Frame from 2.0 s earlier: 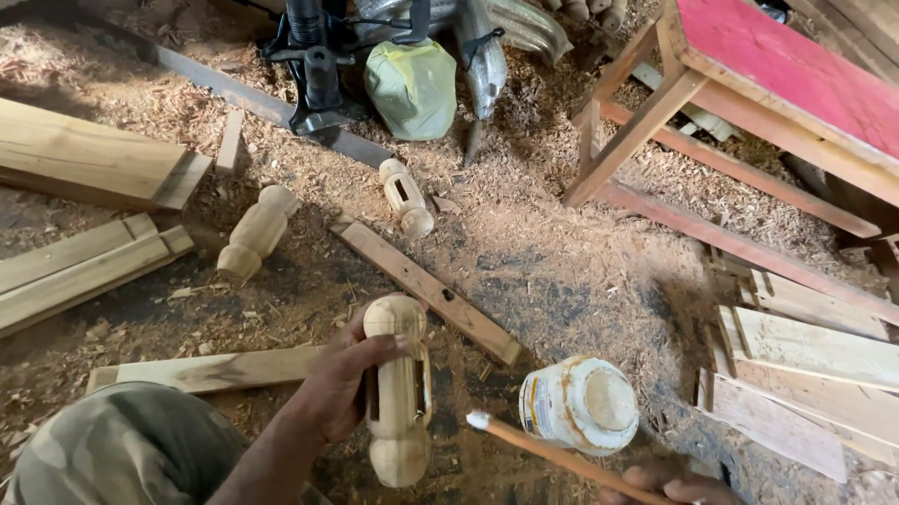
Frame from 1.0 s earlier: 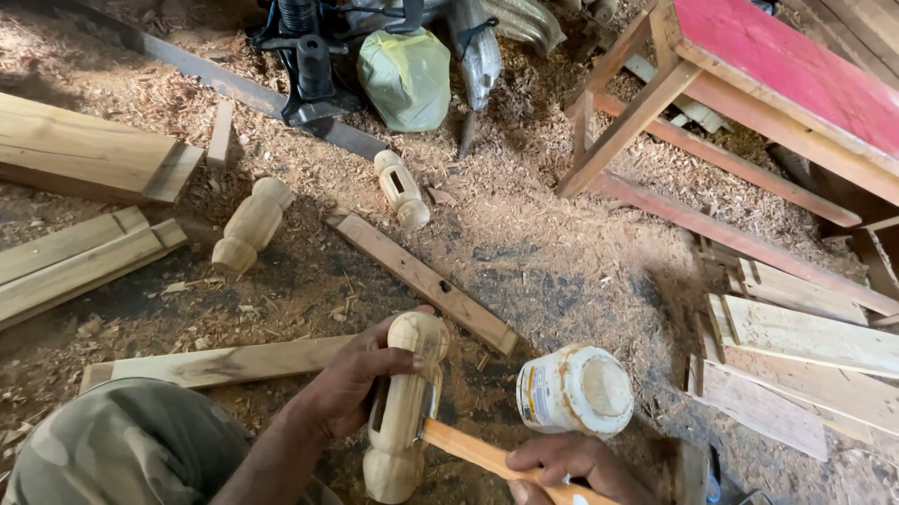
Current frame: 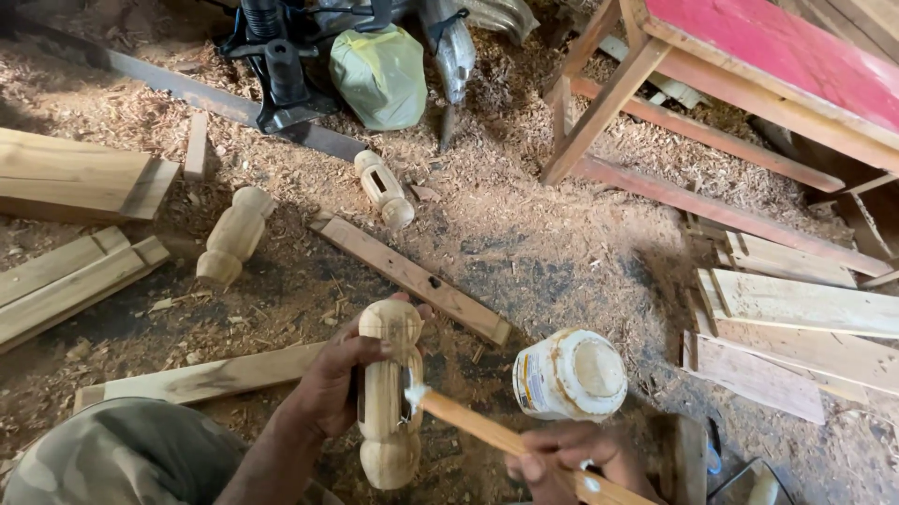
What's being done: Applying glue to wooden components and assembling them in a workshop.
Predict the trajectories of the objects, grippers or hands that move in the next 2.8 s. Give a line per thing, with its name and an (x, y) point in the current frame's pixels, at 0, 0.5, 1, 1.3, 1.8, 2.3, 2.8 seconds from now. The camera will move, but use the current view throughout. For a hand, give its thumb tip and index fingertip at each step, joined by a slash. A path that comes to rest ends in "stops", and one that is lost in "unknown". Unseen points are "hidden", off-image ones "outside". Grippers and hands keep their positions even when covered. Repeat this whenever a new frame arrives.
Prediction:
turned wooden leg with mortise slots: (389, 393) (389, 350) (480, 363) stops
orange wooden glue stick: (527, 450) (660, 502) (741, 464) (673, 397) (718, 447) (717, 444) (740, 460)
white Fevicol glue jar: (567, 376) (567, 376) (567, 376) (560, 378) (545, 381) (549, 383) (589, 392)
left hand: (383, 348)/(405, 298) (384, 306)/(367, 300) (574, 424)/(519, 343) (611, 415)/(564, 344) (540, 329)/(570, 336) (547, 332)/(572, 341) (616, 441)/(603, 339)
right hand: (541, 449)/(576, 447) outside (750, 452)/(731, 423) (691, 393)/(664, 365) (748, 454)/(706, 399) (753, 451)/(716, 405) (779, 496)/(753, 447)

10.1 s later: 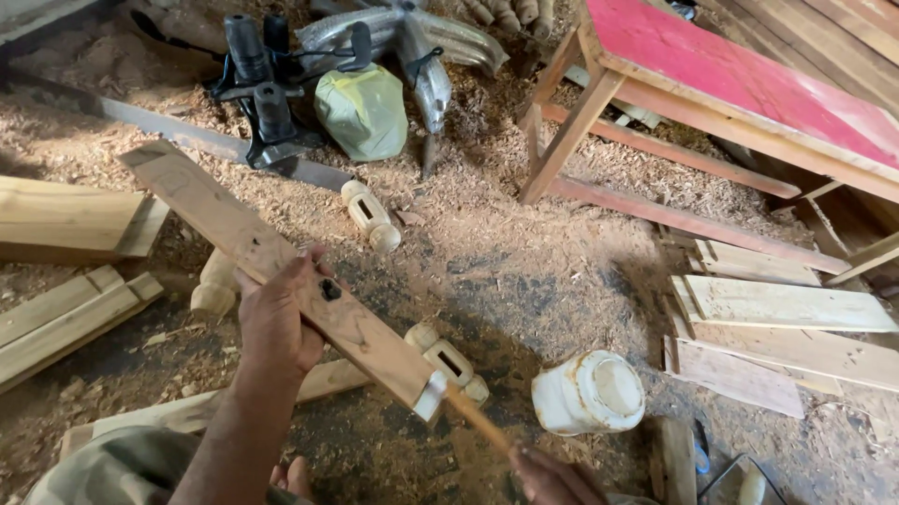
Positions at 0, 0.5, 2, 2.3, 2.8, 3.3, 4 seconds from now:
orange wooden glue stick: hidden (655, 441) (643, 471) (619, 468) (574, 461) (512, 452) (533, 468)
wooden rail with a dark knot: (288, 279) (325, 257) (448, 309) (202, 454) outside (163, 498) (149, 499)
left hand: (303, 258)/(270, 247) (370, 281)/(356, 264) (490, 341)/(508, 292) outside/(326, 421) outside/(278, 442) outside/(291, 451) outside/(283, 440)

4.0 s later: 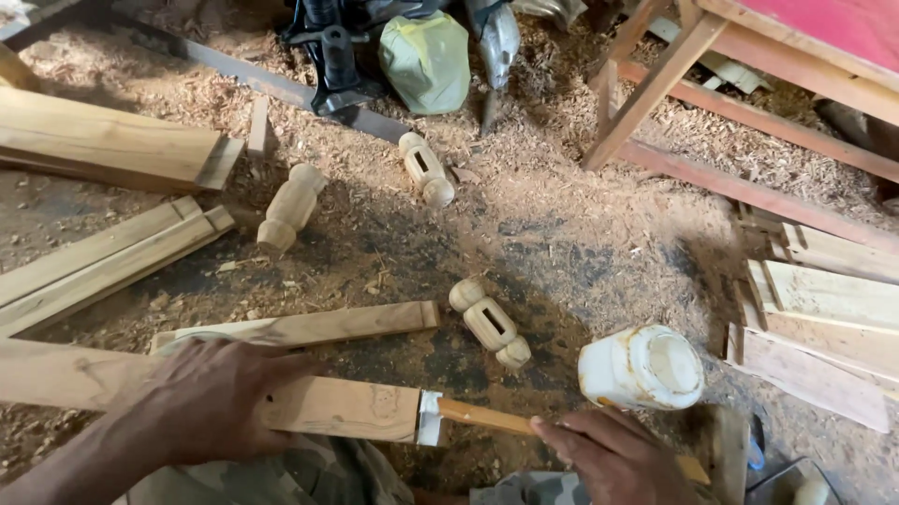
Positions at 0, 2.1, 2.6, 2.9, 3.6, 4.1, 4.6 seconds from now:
orange wooden glue stick: (562, 432) hidden (518, 493) (495, 504) (538, 455) outside (551, 469)
wooden rail with a dark knot: (204, 393) (188, 406) (192, 405) (196, 420) (189, 421) (188, 420) (197, 415)
left hand: (308, 452)/(321, 365) (279, 428)/(321, 372) (286, 442)/(328, 384) (283, 447)/(321, 392) (272, 447)/(322, 389) (282, 448)/(320, 387) (274, 444)/(315, 389)

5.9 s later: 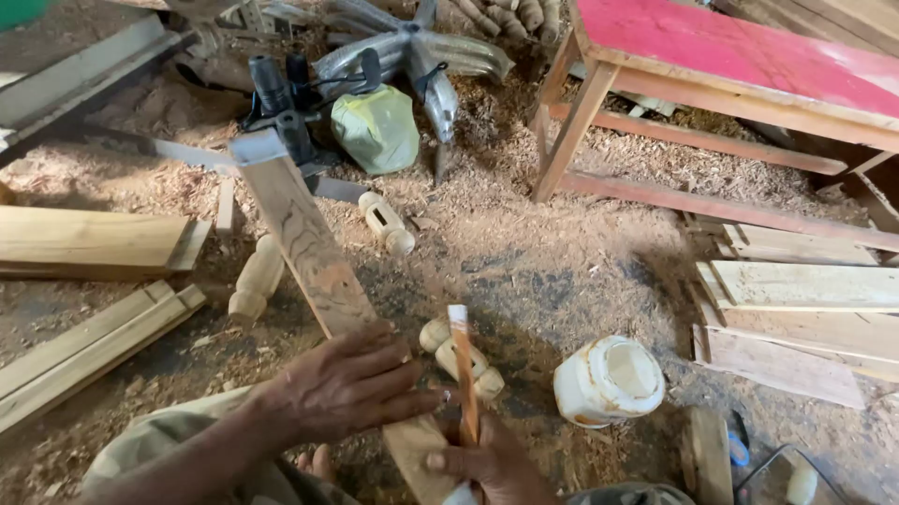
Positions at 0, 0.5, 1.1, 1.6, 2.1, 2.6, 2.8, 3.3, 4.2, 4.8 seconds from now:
turned wooden leg with mortise slots: (461, 359) (461, 359) (461, 359) (461, 359) (461, 359) (456, 365) (453, 358) (311, 290) (414, 373) (502, 347)
orange wooden glue stick: (468, 400) (487, 388) (693, 418) (638, 403) stops
wooden rail with a dark knot: (358, 334) (399, 329) (352, 327) (353, 333) (446, 292) (536, 337) (549, 335) (446, 339) (438, 366) (438, 366)
left hand: (387, 394)/(437, 392) (394, 288)/(403, 282) (366, 326)/(354, 299) (366, 342)/(384, 298) (429, 332)/(434, 305) (456, 384)/(477, 347) (453, 373)/(466, 354) (333, 314)/(304, 271) (390, 337)/(440, 316) (399, 239)/(360, 237)
right hand: (435, 458)/(438, 394) (486, 421)/(500, 383) (579, 392)/(590, 355) unknown

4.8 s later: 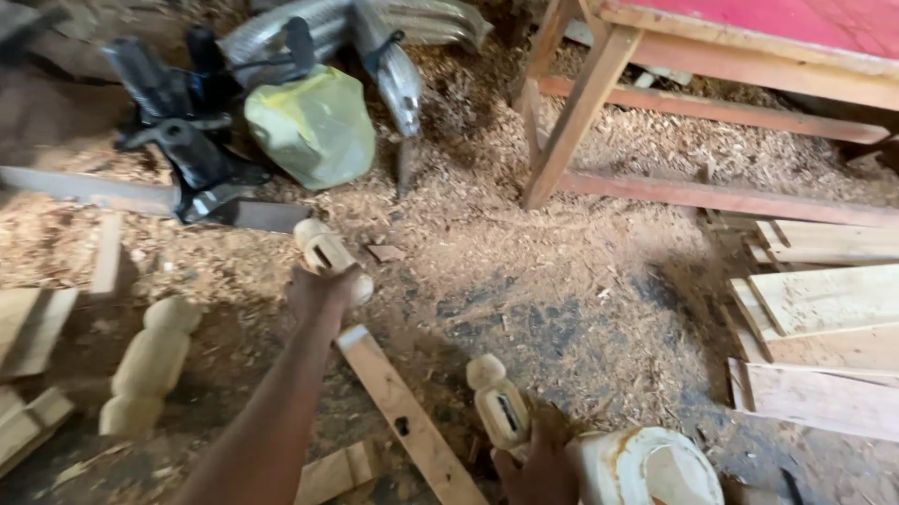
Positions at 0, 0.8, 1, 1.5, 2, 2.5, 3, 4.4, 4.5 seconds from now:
turned wooden leg with mortise slots: (503, 411) (478, 394) (474, 390) (484, 416) (484, 416) (478, 387) (458, 388) (484, 349) (484, 349)
turned wooden leg with mortise slots: (332, 261) (258, 402) (345, 433) outside outside (486, 477) hidden (481, 471) (490, 469)
left hand: (359, 273)/(308, 273) (264, 495)/(289, 393) outside/(329, 440) outside outside/(419, 449) (444, 390)/(464, 350) (438, 423)/(426, 371) (476, 455)/(514, 457) (487, 451)/(527, 444)
right hand: (498, 454)/(538, 408) (500, 430)/(511, 375) (512, 421)/(518, 367) outside/(527, 495) outside/(513, 492) outside/(516, 491) unknown

